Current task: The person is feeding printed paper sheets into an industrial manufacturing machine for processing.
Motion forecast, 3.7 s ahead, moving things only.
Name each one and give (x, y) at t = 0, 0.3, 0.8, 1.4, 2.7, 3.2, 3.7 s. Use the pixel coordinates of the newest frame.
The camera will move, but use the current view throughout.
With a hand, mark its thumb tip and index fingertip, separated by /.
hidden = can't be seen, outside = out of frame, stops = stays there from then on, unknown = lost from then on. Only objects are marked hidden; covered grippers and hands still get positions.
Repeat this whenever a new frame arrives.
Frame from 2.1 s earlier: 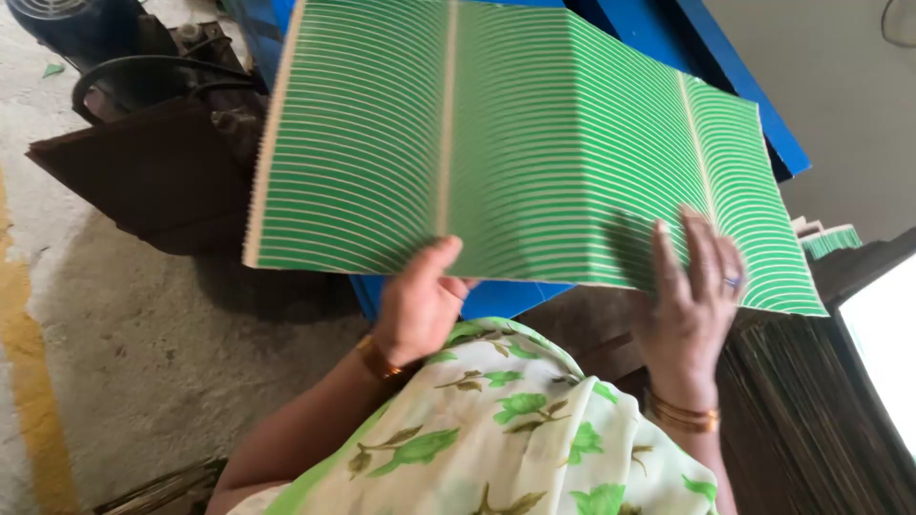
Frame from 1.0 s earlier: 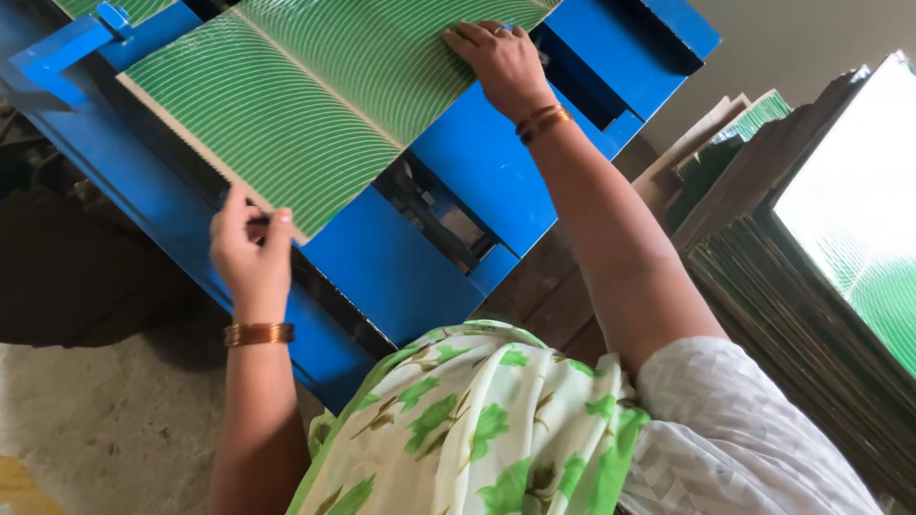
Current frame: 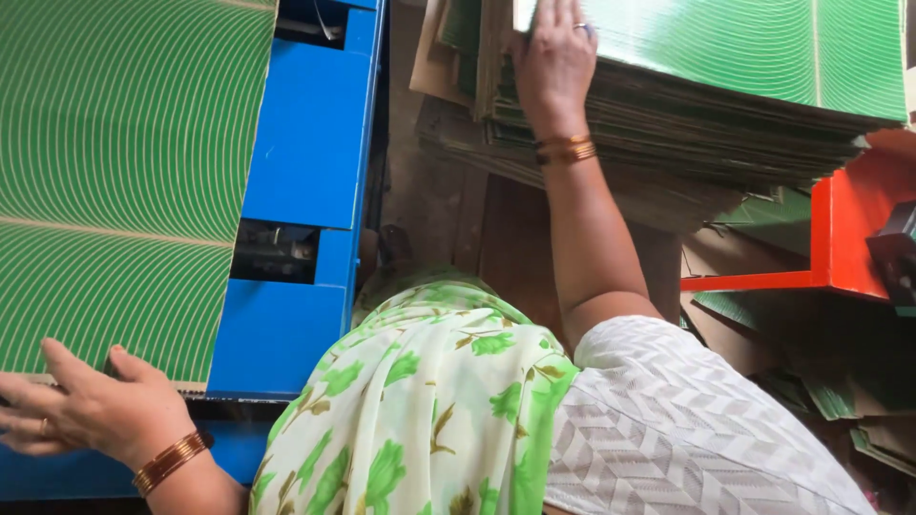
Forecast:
green leaf-print paper sheet: (730, 36) (714, 44) (499, 99) (494, 78) (388, 183) (385, 158) (44, 215)
left hand: (119, 357)/(61, 352) (138, 336)/(76, 323) (252, 214)/(216, 152) (339, 163)/(292, 108) (280, 305)/(256, 236) (318, 299)/(263, 234) (41, 417)/outside
right hand: (511, 36)/outside (491, 46)/(494, 31) (343, 273)/(338, 266) (413, 288)/(370, 210) unknown

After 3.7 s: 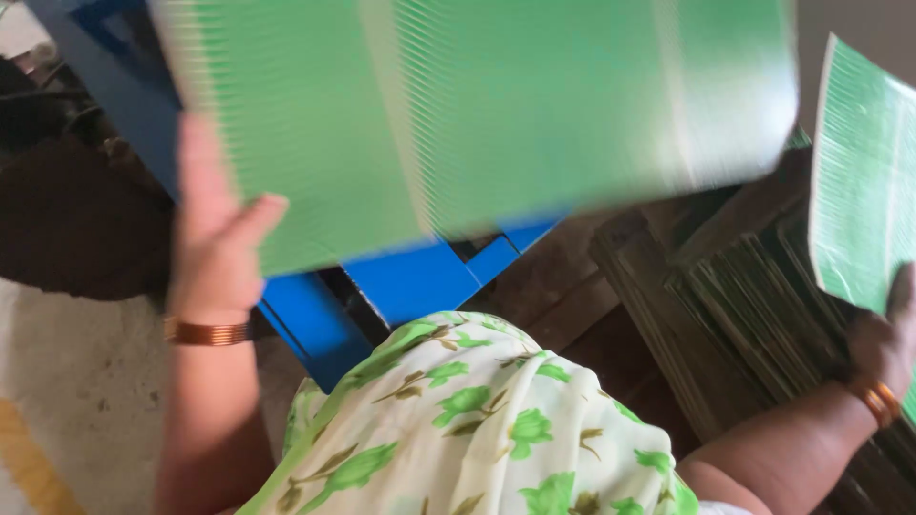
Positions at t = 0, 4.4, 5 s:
green leaf-print paper sheet: hidden (865, 133) (586, 13)
left hand: (286, 207)/(215, 111) (306, 171)/(259, 142) (299, 182)/(244, 147)

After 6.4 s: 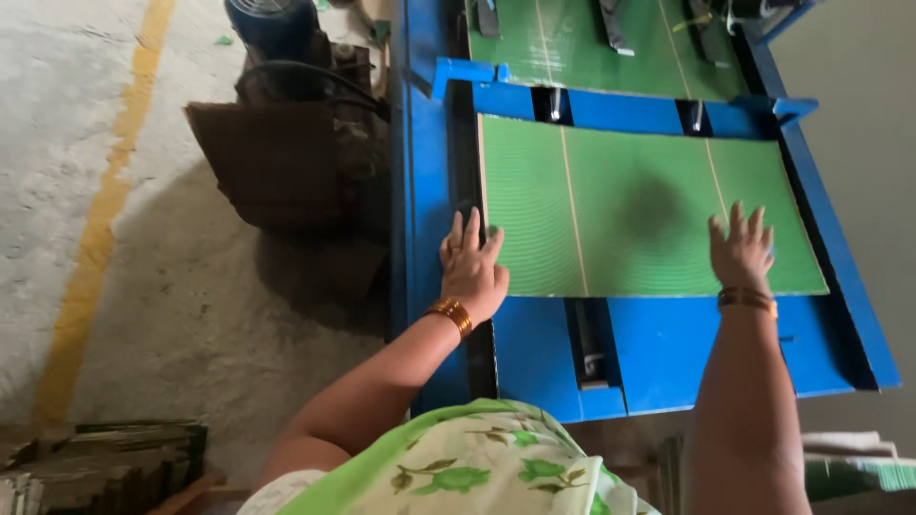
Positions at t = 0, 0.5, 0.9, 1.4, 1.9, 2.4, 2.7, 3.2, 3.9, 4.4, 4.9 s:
green leaf-print paper sheet: outside outside outside outside outside outside outside outside outside (666, 189) (646, 200)
left hand: (496, 266)/(497, 233) (501, 259)/(491, 255) (506, 264)/(497, 227) (498, 256)/(483, 207) (484, 246)/(486, 203) (489, 244)/(482, 205) (503, 253)/(492, 211) (501, 256)/(490, 214) (505, 250)/(488, 205) (502, 236)/(477, 192) (494, 235)/(490, 200)
right hand: (708, 217)/(736, 197) (684, 257)/(720, 243) (746, 373)/(820, 337) outside (883, 508)/(906, 510) (815, 486)/(870, 488) outside outside outside (610, 236)/(595, 205) (629, 194)/(648, 170)

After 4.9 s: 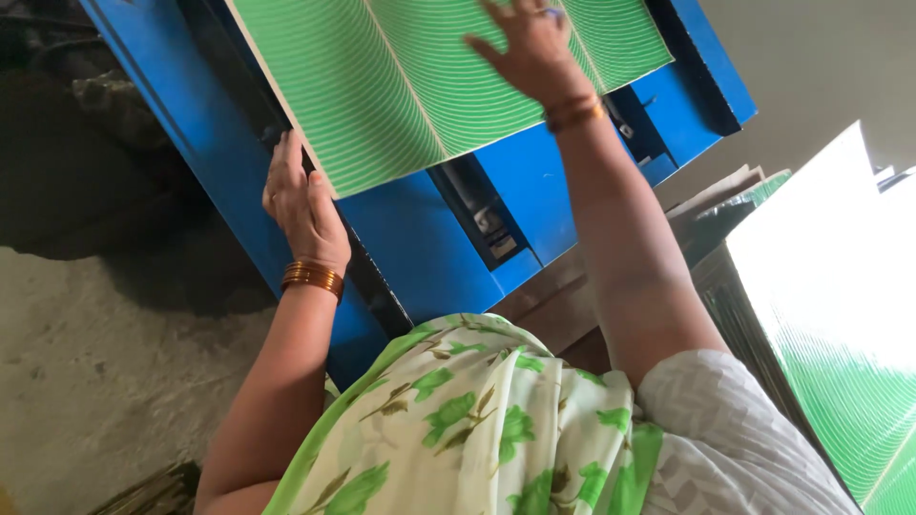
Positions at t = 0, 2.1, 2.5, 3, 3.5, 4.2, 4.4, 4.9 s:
green leaf-print paper sheet: (451, 57) outside outside outside hidden hidden hidden hidden
green leaf-print paper sheet: (830, 322) (815, 217) (798, 263) (808, 263) (813, 231) (694, 86) (491, 48) (476, 69)
left hand: (314, 173)/(295, 128) (346, 171)/(298, 128) (348, 180)/(302, 136) (345, 177)/(302, 133) (346, 172)/(300, 127) (332, 163)/(285, 126) (316, 173)/(266, 126) (319, 174)/(287, 127)
right hand: (461, 48)/(473, 6) (795, 290)/(814, 293) (763, 300)/(804, 287) (775, 299)/(781, 301) (823, 320)/(824, 319) (677, 126)/(651, 91) (512, 92)/(477, 68) (443, 173)/(409, 134)

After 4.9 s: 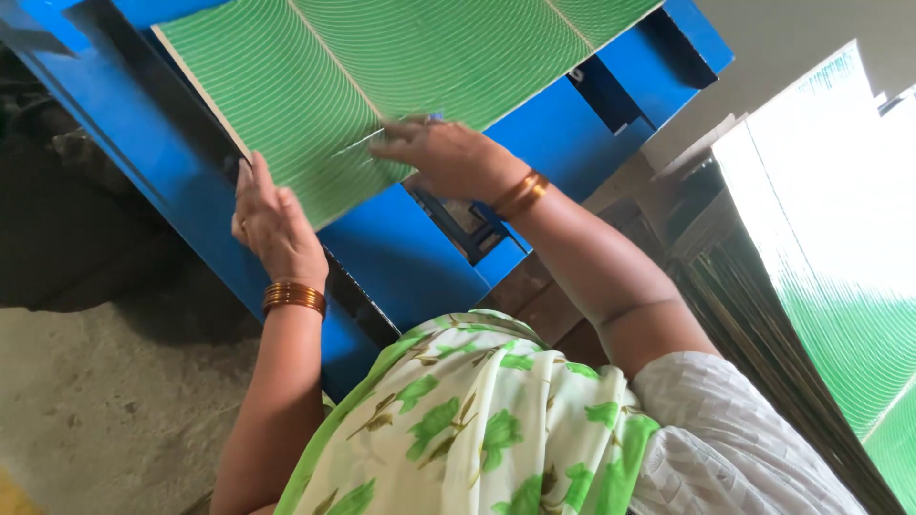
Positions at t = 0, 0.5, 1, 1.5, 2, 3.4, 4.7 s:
green leaf-print paper sheet: (408, 64) (418, 97) (436, 115) (412, 65) stops
green leaf-print paper sheet: (830, 265) (830, 265) (830, 265) (830, 265) (829, 247) (813, 212) (357, 34)
left hand: (278, 193)/(244, 151) (312, 198)/(303, 204) (305, 199)/(307, 202) (283, 201)/(255, 162) (319, 188)/(277, 151) (322, 188)/(281, 154) (305, 189)/(265, 161)
right hand: (409, 172)/(367, 139) (460, 50)/(477, 10) (490, 101)/(512, 52) (668, 196)/(747, 140) (766, 224)/(765, 221) (797, 246)/(787, 239) (417, 48)/(381, 38)

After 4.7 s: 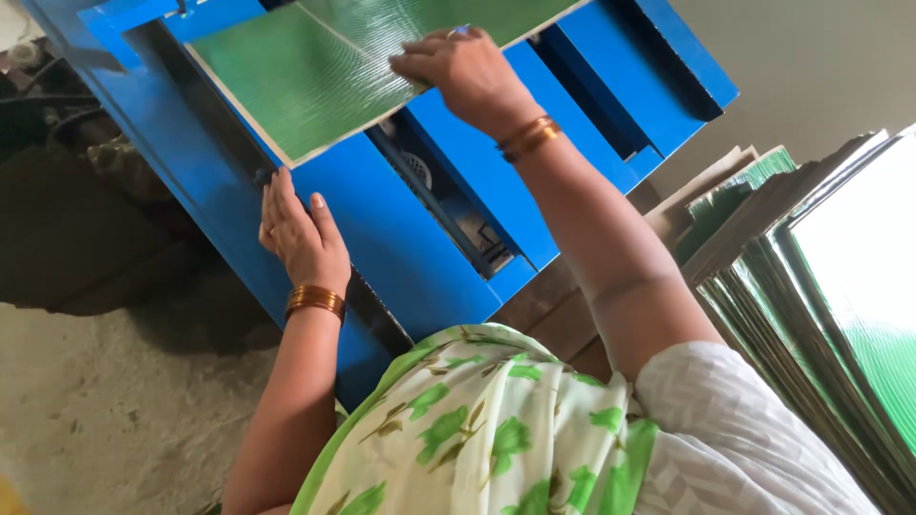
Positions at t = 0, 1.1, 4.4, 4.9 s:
green leaf-print paper sheet: (379, 50) (414, 121) outside outside
left hand: (319, 196)/(282, 168) (324, 208)/(316, 187) (296, 154)/(255, 124) (296, 157)/(260, 128)
right hand: (431, 67)/(397, 57) (530, 68)/(550, 28) unknown

